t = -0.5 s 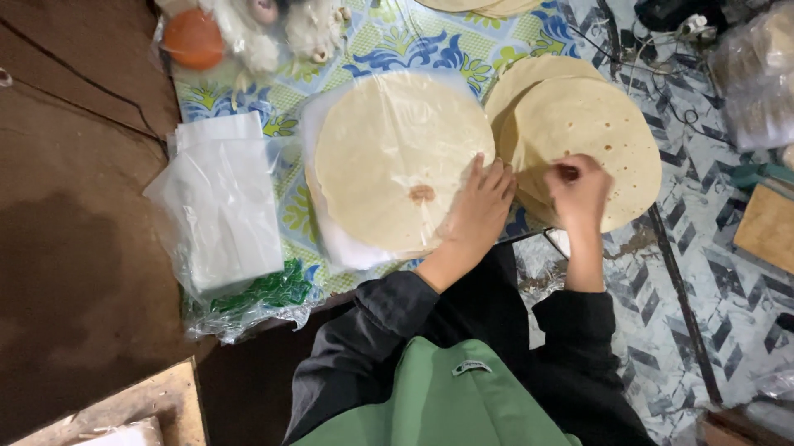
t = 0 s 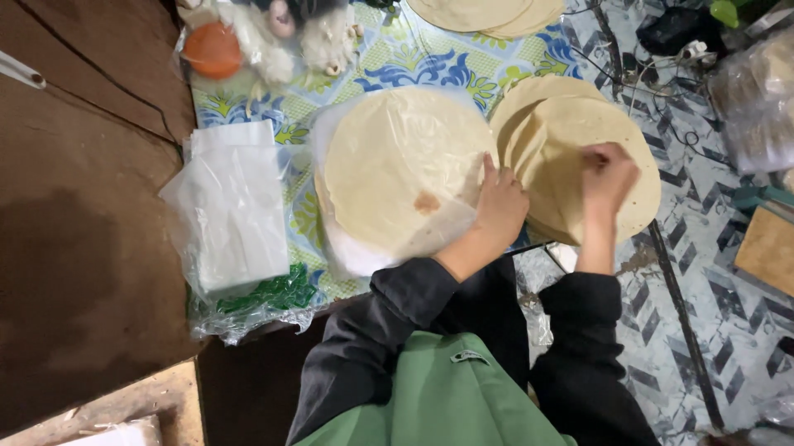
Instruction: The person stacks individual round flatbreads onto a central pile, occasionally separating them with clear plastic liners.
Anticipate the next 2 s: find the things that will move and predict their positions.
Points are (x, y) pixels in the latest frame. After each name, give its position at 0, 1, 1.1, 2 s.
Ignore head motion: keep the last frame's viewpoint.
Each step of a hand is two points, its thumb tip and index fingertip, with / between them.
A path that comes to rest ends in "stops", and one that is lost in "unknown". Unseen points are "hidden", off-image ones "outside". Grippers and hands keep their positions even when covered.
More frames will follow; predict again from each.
pale round flatbread: hidden (604, 179) (604, 179) (430, 179)
left hand: (517, 208)/(515, 201) (576, 217)/(548, 192) (593, 224)/(562, 177) (363, 172)/(351, 178)

